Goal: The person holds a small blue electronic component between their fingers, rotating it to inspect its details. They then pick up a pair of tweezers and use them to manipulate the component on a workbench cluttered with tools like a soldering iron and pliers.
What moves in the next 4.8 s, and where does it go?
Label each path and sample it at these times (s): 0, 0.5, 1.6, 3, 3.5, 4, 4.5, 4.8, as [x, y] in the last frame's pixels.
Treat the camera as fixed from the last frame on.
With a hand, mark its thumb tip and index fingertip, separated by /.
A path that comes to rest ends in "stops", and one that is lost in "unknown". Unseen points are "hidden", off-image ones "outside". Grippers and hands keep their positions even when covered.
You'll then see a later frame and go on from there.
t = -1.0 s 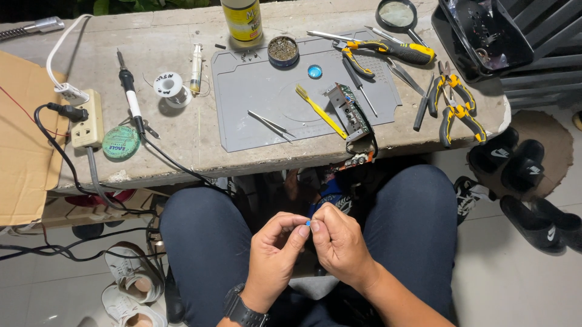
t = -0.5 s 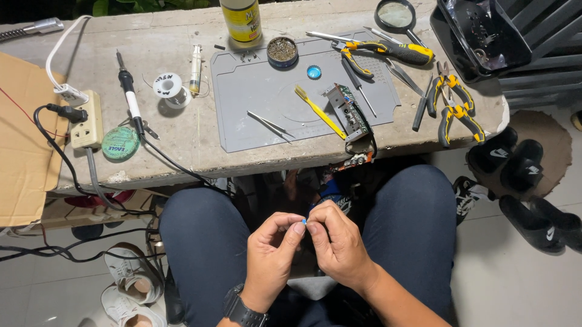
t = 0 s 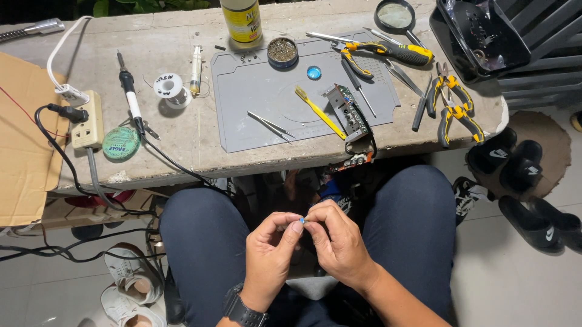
small blue electronic component: [302, 221] [304, 221] [305, 221] [302, 221] [306, 221] [302, 220] [307, 222] [314, 224]
left hand: [300, 224]/[303, 222] [302, 225]/[305, 222] [304, 225]/[306, 222] [303, 223]/[304, 225] [306, 225]/[307, 221] [300, 221]/[302, 224] [305, 226]/[307, 225] [311, 228]/[313, 225]
right hand: [308, 222]/[308, 224] [312, 221]/[310, 226] [312, 221]/[310, 228] [310, 221]/[311, 226] [314, 217]/[313, 229] [307, 224]/[306, 225] [314, 219]/[317, 233] [318, 213]/[321, 234]

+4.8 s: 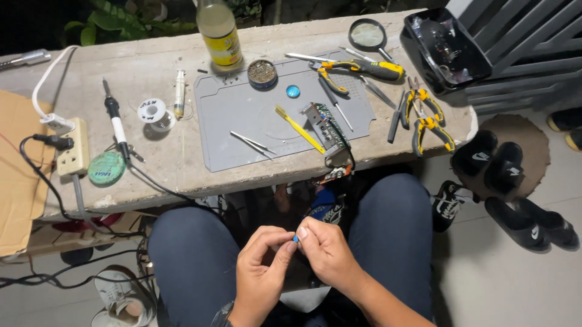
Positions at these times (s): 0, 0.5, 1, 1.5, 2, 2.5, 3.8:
small blue electronic component: [296, 239] [296, 218] [327, 199] hidden hidden hidden [370, 167]
left hand: [293, 243]/[295, 240] [290, 222]/[290, 215] [267, 207]/[264, 238] [314, 201]/[310, 190] [310, 192]/[309, 186] [317, 199]/[316, 195] [337, 158]/[320, 96]
right hand: [300, 228]/[304, 248] [301, 222]/[298, 214] [325, 202]/[327, 190] [372, 171]/[371, 162] [362, 173]/[354, 166] [364, 174]/[361, 163] [366, 173]/[374, 165]

